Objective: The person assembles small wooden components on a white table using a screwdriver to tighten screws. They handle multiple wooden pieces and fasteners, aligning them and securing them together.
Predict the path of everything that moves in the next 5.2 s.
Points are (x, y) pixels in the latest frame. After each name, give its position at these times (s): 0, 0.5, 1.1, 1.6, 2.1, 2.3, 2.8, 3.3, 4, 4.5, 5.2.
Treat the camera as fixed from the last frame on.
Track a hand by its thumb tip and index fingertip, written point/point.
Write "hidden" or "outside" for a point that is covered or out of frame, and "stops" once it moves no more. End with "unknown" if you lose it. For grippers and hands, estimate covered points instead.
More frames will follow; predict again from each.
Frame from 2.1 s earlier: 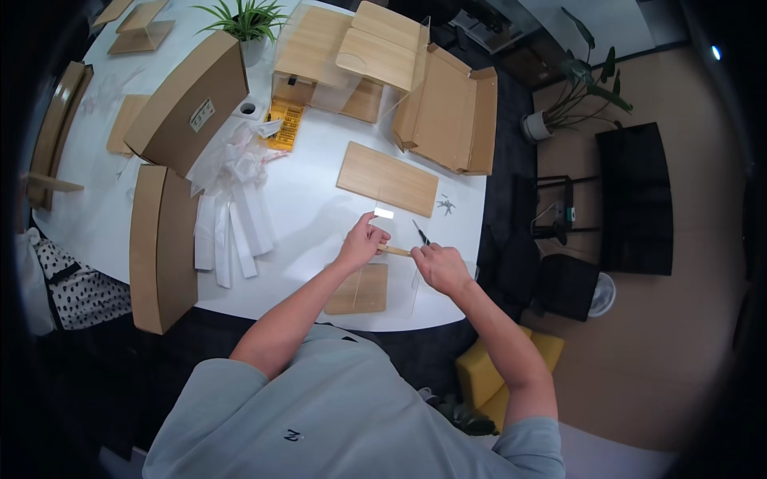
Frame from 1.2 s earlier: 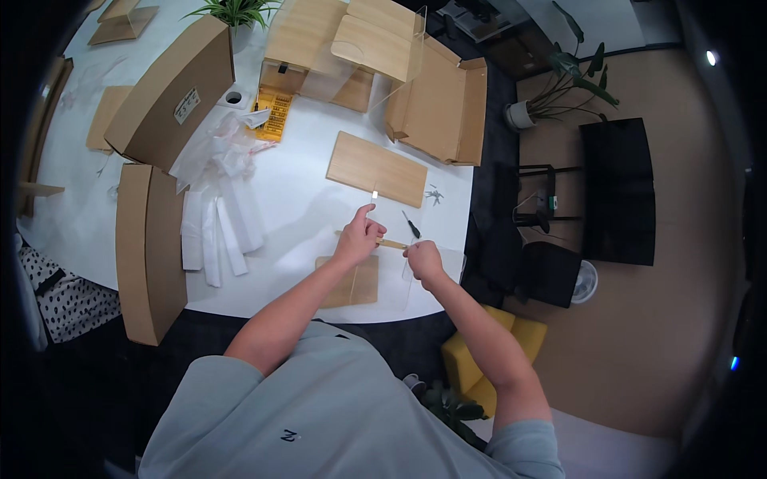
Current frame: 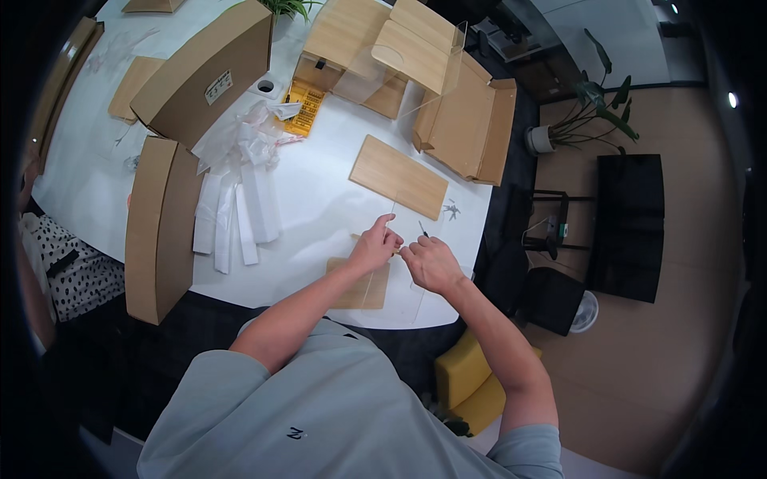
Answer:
metal hex key: hidden hidden hidden (414, 278) (434, 265) (429, 263) (427, 264) hidden hidden hidden hidden
right hand: (410, 260)/(412, 259) (410, 259)/(411, 257) (405, 255)/(408, 258) (418, 253)/(418, 261) (443, 267)/(448, 271) (436, 267)/(439, 271) (436, 270)/(438, 272) (431, 270)/(436, 273) (438, 266)/(441, 269) (435, 269)/(436, 269) (429, 261)/(431, 268)

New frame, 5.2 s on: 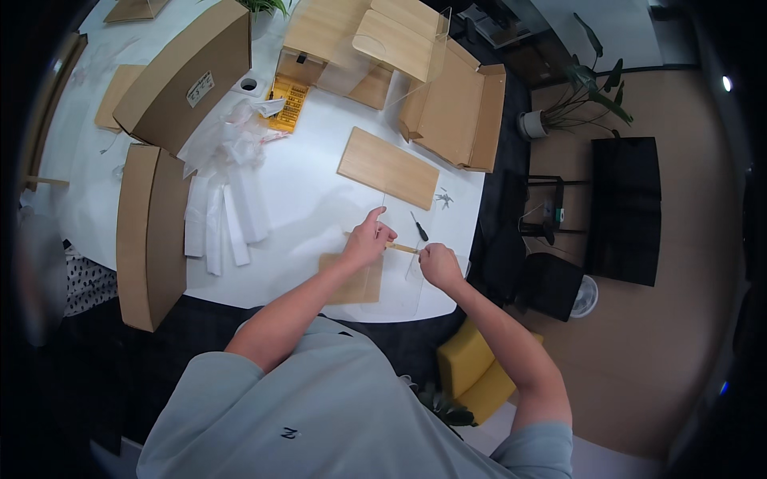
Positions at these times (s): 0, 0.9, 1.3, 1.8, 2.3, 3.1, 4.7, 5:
clear acrylic panel with attached wooden shelf: (400, 248) (399, 249) (398, 249) (396, 244) (396, 247) (375, 250) (335, 207) (337, 209)
metal hex key: hidden hidden hidden hidden (450, 262) (421, 220) (431, 230) (431, 230)
left hand: (385, 228)/(382, 208) (384, 228)/(382, 210) (386, 229)/(383, 210) (383, 225)/(380, 207) (378, 227)/(374, 209) (358, 231)/(357, 229) (303, 187)/(307, 192) (305, 190)/(310, 195)
right hand: (421, 252)/(424, 258) (425, 259)/(428, 259) (424, 259)/(429, 261) (415, 251)/(414, 260) (449, 264)/(444, 266) (420, 222)/(422, 224) (349, 302)/(346, 261) (349, 300)/(354, 257)

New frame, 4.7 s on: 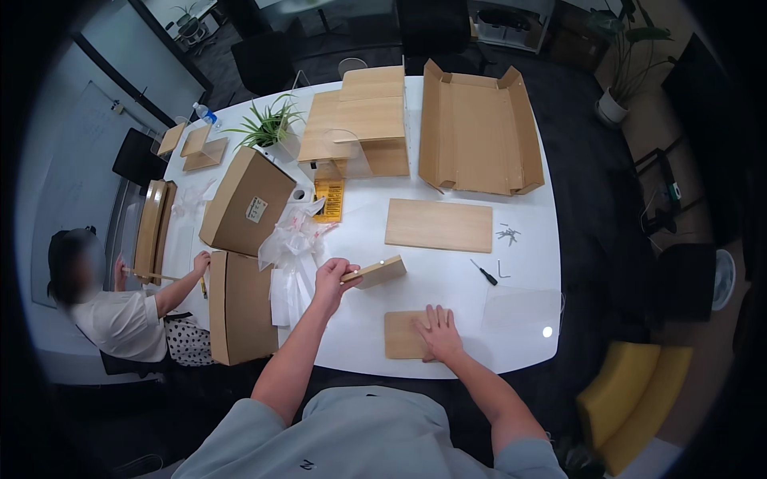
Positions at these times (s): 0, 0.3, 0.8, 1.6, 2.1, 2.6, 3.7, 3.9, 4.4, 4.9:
clear acrylic panel with attached wooden shelf: (378, 272) (381, 273) (372, 270) (353, 277) (345, 272) (323, 246) (413, 256) (424, 256) (416, 247) (423, 259)
long wooden board: (439, 225) (439, 225) (439, 225) (431, 227) (432, 235) (467, 267) (460, 301) (459, 307) (451, 306) (445, 307)
left hand: (343, 261)/(348, 264) (347, 263)/(352, 266) (332, 261)/(337, 267) (303, 280)/(309, 283) (291, 277)/(297, 280) (269, 264)/(274, 262) (387, 226)/(392, 227) (399, 224)/(404, 225) (388, 222)/(388, 226) (390, 232)/(390, 237)
right hand: (426, 359)/(415, 320) (426, 357)/(424, 315) (474, 283)/(494, 254) (466, 256)/(457, 203) (465, 237)/(474, 229) (488, 289)/(474, 293) (486, 293)/(484, 287) (485, 294)/(482, 294) (472, 295)/(472, 293) (480, 276)/(462, 298)

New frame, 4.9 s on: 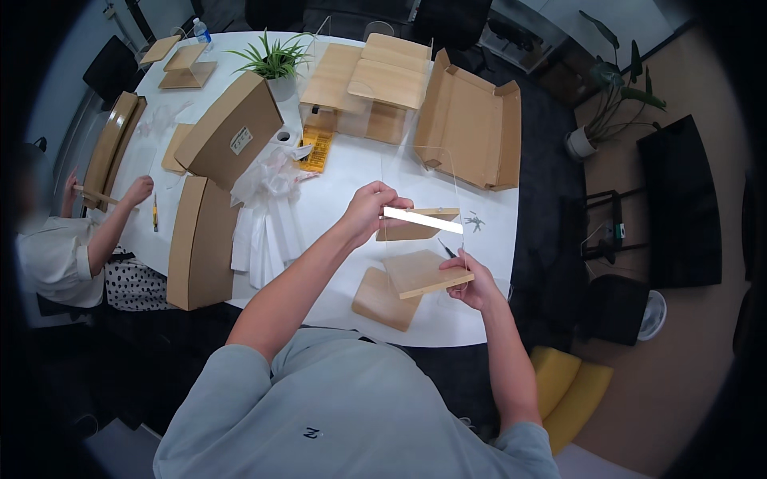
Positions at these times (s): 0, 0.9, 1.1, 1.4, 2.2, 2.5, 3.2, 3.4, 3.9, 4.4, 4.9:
clear acrylic panel with attached wooden shelf: (419, 223) (418, 235) (417, 232) (413, 231) (421, 221) (430, 204) stops
long wooden board: (424, 273) (422, 277) (418, 275) (418, 267) (416, 262) (421, 263) (423, 259) (425, 259) stops
left hand: (394, 192)/(394, 196) (394, 206)/(396, 211) (391, 202)/(393, 207) (391, 201)/(394, 208) (400, 247)/(400, 240) (402, 248)/(402, 237) stops
right hand: (460, 250)/(441, 267) (452, 279)/(444, 278) (449, 278)/(442, 277) (450, 268)/(443, 268) (451, 262)/(443, 262) (452, 261)/(442, 259) (453, 258)/(441, 256) (455, 258)/(441, 256) (458, 254)/(444, 256) stops

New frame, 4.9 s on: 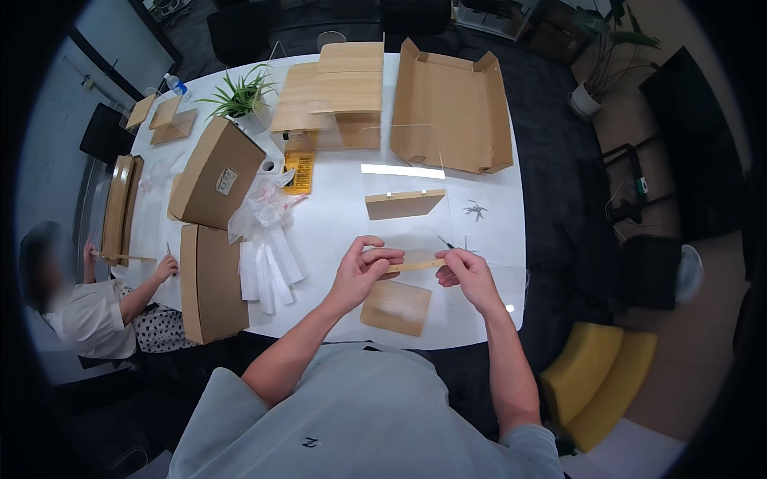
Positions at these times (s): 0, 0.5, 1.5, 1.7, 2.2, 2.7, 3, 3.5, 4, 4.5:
clear acrylic panel with attached wooden shelf: (405, 204) (402, 204) (400, 202) (402, 198) (398, 198) (395, 202) (395, 201) (397, 201) (397, 194) (393, 192)
long wooden board: (413, 263) (416, 261) (410, 258) (414, 256) (406, 261) (403, 261) (403, 261) (404, 256) (418, 248) (414, 249)
black-handled screwdriver: (447, 243) (447, 243) (447, 243) (447, 243) (447, 243) hidden hidden hidden (457, 252) (461, 229)
small metal screw: hidden hidden (474, 221) (480, 248) (404, 266) (398, 264) (398, 262) (398, 259) stops
right hand: (449, 251)/(436, 257) (474, 246)/(478, 245) (491, 215)/(489, 217) (479, 243)/(482, 244) (414, 268)/(408, 263) (406, 266)/(404, 262) (405, 264)/(411, 265) (404, 257)/(416, 261) (466, 252)/(473, 251) (461, 240)/(466, 240)

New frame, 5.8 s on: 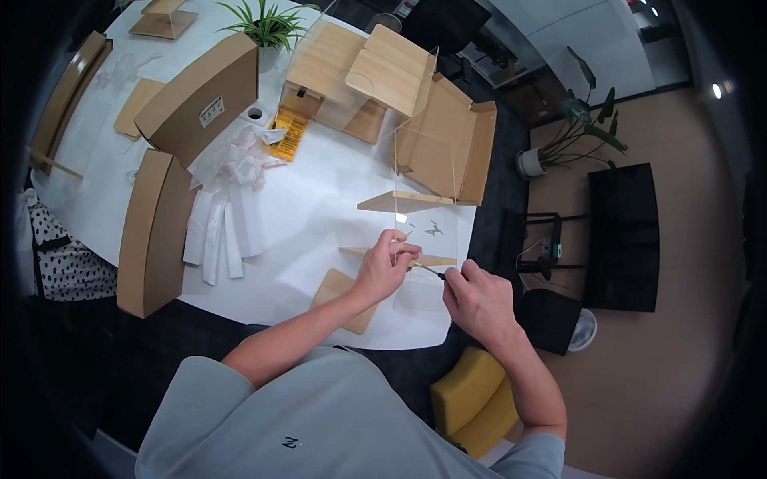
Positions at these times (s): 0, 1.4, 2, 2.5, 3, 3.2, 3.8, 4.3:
right hand: (453, 284)/(456, 283) (452, 280)/(457, 276) (449, 272)/(446, 267) (450, 279)/(449, 274) (451, 278)/(453, 272) (449, 282)/(452, 277) (448, 278)/(440, 270) (446, 275)/(437, 268)

